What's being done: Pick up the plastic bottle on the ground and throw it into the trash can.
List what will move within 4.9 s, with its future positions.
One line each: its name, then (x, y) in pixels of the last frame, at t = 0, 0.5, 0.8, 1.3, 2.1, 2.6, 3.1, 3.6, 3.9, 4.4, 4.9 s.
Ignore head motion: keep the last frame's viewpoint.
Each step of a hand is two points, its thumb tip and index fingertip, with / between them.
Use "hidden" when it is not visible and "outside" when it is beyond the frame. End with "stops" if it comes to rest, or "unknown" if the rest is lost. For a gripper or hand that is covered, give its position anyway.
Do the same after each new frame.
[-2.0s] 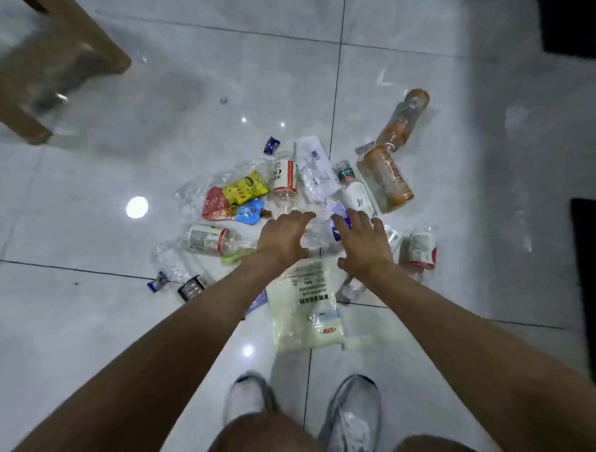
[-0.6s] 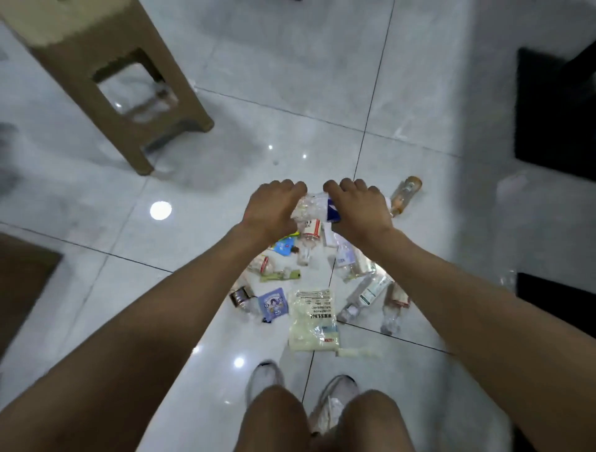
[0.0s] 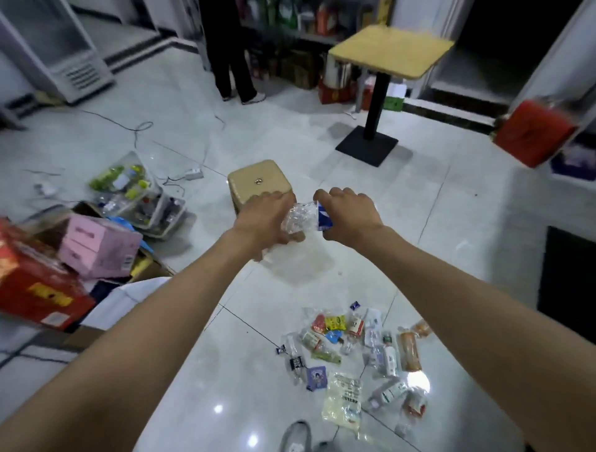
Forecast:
clear bottle with dark blue label: (310, 217) (69, 287) outside outside outside outside outside stops
left hand: (298, 238)/(290, 208) (20, 345)/outside outside outside outside outside outside outside outside outside outside
right hand: (325, 229)/(319, 200) (79, 306)/(46, 264) outside outside outside outside outside outside outside outside outside

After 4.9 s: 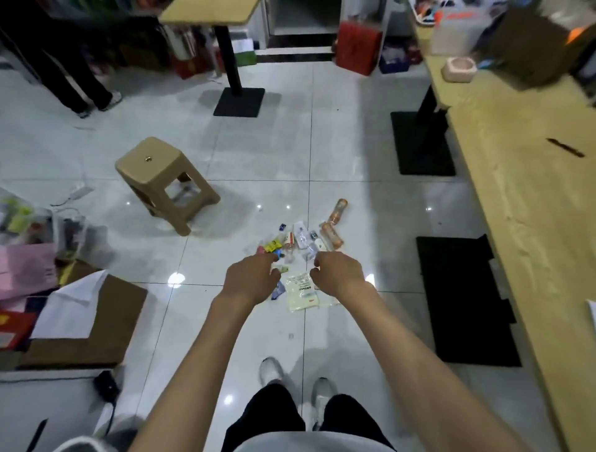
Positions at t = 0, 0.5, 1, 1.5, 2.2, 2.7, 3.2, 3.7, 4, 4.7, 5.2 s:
wide bottle with orange label: (331, 234) (331, 234) (331, 234) (331, 234) (331, 230) (313, 177) (282, 107) (211, 135) (83, 216) outside outside
left hand: (275, 265)/(278, 252) (294, 192)/(296, 189) (307, 168)/(311, 164) (322, 224)/(329, 220) (325, 234)/(329, 222) (302, 183)/(306, 170) (275, 114)/(275, 94) (207, 149)/(193, 126) (87, 228)/(56, 210) outside outside
right hand: (318, 267)/(318, 266) (338, 202)/(341, 204) (343, 172)/(344, 174) (331, 235)/(339, 230) (333, 237)/(337, 229) (321, 184)/(320, 170) (289, 113)/(286, 90) (223, 143)/(213, 121) (103, 221)/(85, 200) outside outside

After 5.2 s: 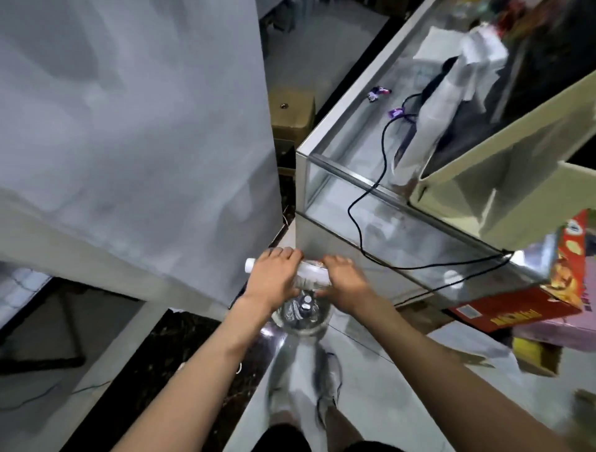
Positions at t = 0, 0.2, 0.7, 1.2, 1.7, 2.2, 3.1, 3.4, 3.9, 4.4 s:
wide bottle with orange label: (307, 274) (304, 289) (301, 311) (294, 310) stops
left hand: (302, 291)/(299, 258) (289, 294)/(294, 278) (296, 321)/(293, 294) (282, 270)/(284, 261) (283, 257)/(284, 248) (319, 316)/(329, 294) unknown
right hand: (314, 292)/(320, 260) (305, 297)/(313, 273) (295, 316)/(313, 296) (297, 291)/(302, 293) (305, 271)/(305, 274) (347, 341)/(347, 327) unknown

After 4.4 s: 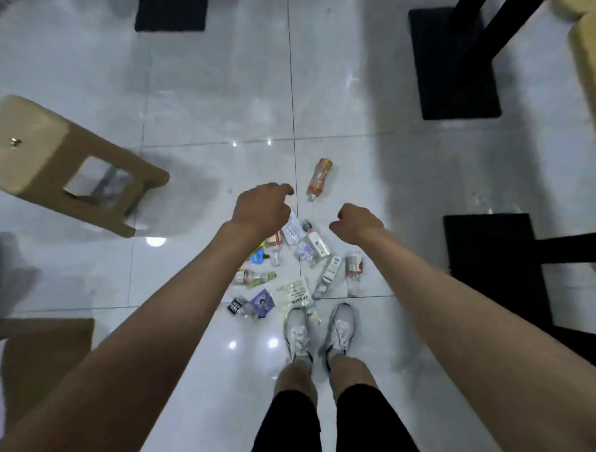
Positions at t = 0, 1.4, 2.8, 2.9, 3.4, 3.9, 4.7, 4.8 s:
bottle with white leaf-print label: (317, 241) (316, 213) outside outside outside outside outside outside
left hand: (280, 201)/(291, 184) (307, 220)/(312, 206) unknown
right hand: (334, 221)/(342, 214) (323, 225)/(321, 210) unknown

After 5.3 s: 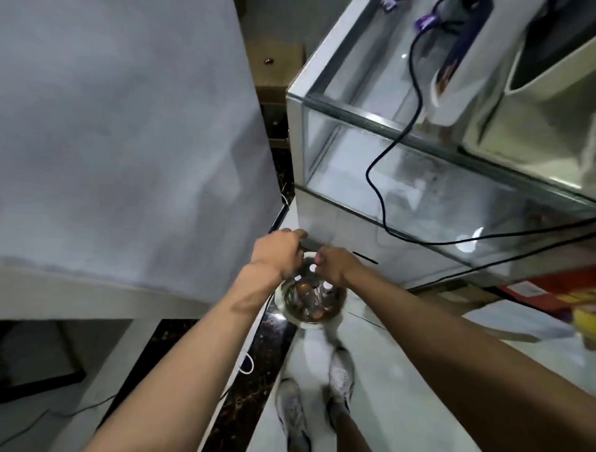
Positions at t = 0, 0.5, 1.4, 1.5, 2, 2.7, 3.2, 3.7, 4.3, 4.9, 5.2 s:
left hand: (298, 246)/(306, 228) (351, 352)/(366, 322) unknown
right hand: (316, 268)/(317, 267) (384, 407)/(393, 376) unknown

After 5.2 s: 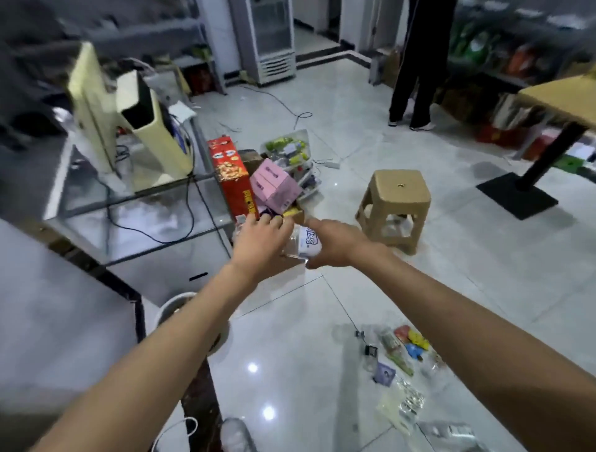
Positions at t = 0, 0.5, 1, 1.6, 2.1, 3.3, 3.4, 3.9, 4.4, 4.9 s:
clear bottle with pale lavender label: (298, 240) (104, 282) (136, 294) (174, 321) (138, 301) hidden hidden hidden hidden hidden
left hand: (294, 252)/(286, 224) (101, 297)/(91, 274) (136, 309)/(132, 296) (163, 329)/(167, 317) (111, 293)/(115, 290) (432, 271)/(439, 262) (544, 305)/(553, 298) outside outside outside
right hand: (306, 264)/(307, 232) (110, 299)/(114, 271) (120, 301)/(138, 285) (171, 327)/(178, 317) (133, 295)/(139, 296) (450, 346)/(461, 338) (550, 395)/(559, 394) outside outside outside

